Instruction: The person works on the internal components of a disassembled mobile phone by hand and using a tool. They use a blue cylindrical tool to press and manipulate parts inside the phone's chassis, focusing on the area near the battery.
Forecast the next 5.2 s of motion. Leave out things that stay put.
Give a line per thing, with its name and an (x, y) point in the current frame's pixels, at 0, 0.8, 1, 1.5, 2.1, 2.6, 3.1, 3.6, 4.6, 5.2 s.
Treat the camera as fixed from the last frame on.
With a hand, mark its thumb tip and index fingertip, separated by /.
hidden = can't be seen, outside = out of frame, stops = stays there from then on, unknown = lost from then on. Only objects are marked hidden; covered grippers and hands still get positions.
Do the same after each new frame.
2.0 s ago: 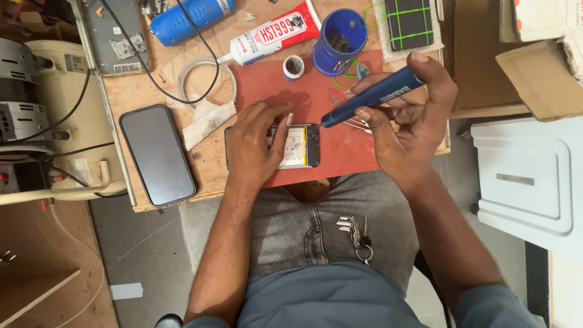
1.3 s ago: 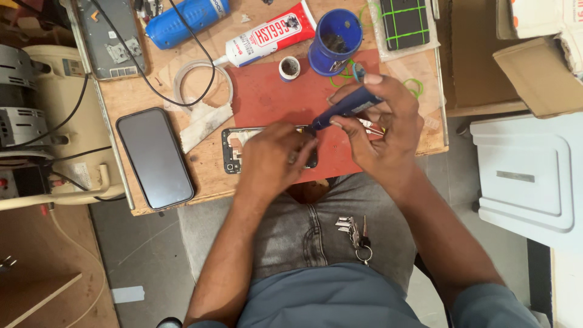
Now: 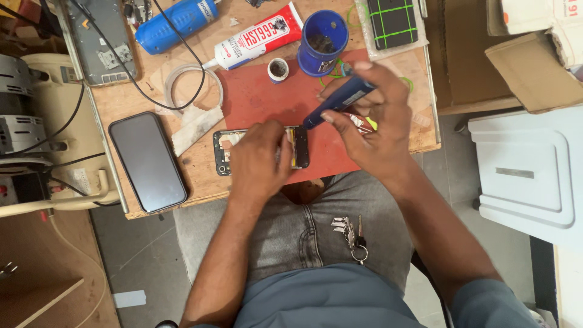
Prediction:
blue cylindrical electric screwdriver: (339, 100) (362, 101) (359, 102) (357, 126) (329, 142) (317, 160) (313, 164) (310, 161) (361, 110) (383, 106)
left hand: (286, 136)/(281, 135) (302, 143)/(293, 136) (298, 144)/(289, 140) (282, 128)/(281, 121) (282, 127)/(278, 116) (282, 128)/(277, 118) (281, 126)/(276, 118) (285, 139)/(279, 117) (290, 165)/(285, 122) (308, 153)/(305, 145)
right hand: (327, 111)/(365, 69) (349, 110)/(412, 62) (346, 112)/(406, 57) (346, 135)/(390, 94) (325, 153)/(345, 118) (313, 170)/(324, 149) (307, 176)/(314, 158) (301, 175)/(310, 155) (352, 116)/(386, 71) (373, 111)/(438, 65)

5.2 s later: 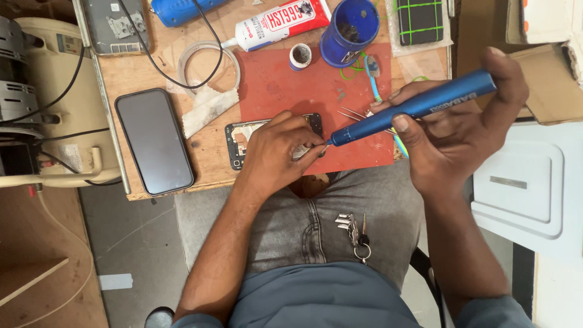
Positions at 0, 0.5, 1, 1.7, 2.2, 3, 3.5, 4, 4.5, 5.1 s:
blue cylindrical electric screwdriver: (413, 108) (392, 121) (386, 103) (340, 105) (337, 97) (344, 106) (392, 119) (413, 136) (424, 118) (418, 126)
left hand: (322, 151)/(319, 143) (311, 144)/(307, 136) (284, 119)/(284, 105) (291, 129)/(286, 112) (290, 128)/(284, 114) (291, 129)/(290, 118) (303, 142)/(307, 116) (313, 143)/(315, 126) (322, 144)/(318, 134) (323, 146)/(316, 136)
right hand: (399, 113)/(482, 70) (376, 129)/(449, 95) (373, 109)/(441, 78) (331, 115)/(363, 79) (322, 100)/(356, 65) (330, 113)/(373, 82) (376, 119)/(453, 102) (403, 136)/(474, 117) (415, 124)/(516, 95) (404, 128)/(511, 105)

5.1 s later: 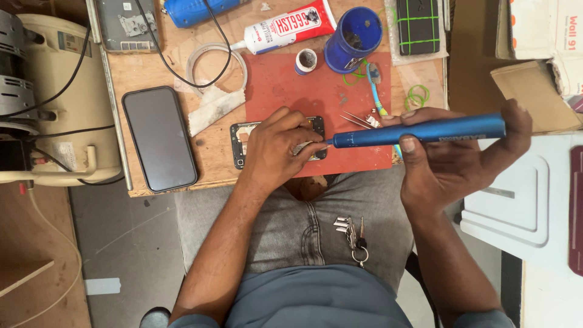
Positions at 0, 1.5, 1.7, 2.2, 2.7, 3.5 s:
blue cylindrical electric screwdriver: (419, 132) (392, 136) (386, 136) (360, 158) (360, 159) (443, 92)
left hand: (325, 150)/(319, 139) (295, 132)/(300, 113) (295, 133)/(299, 114) (295, 134)/(297, 116) (295, 134)/(298, 115) (292, 173)/(295, 115)
right hand: (406, 133)/(505, 114) (379, 137)/(446, 106) (368, 138)/(429, 107) (345, 165)/(383, 146) (345, 165)/(383, 151) (433, 90)/(470, 38)

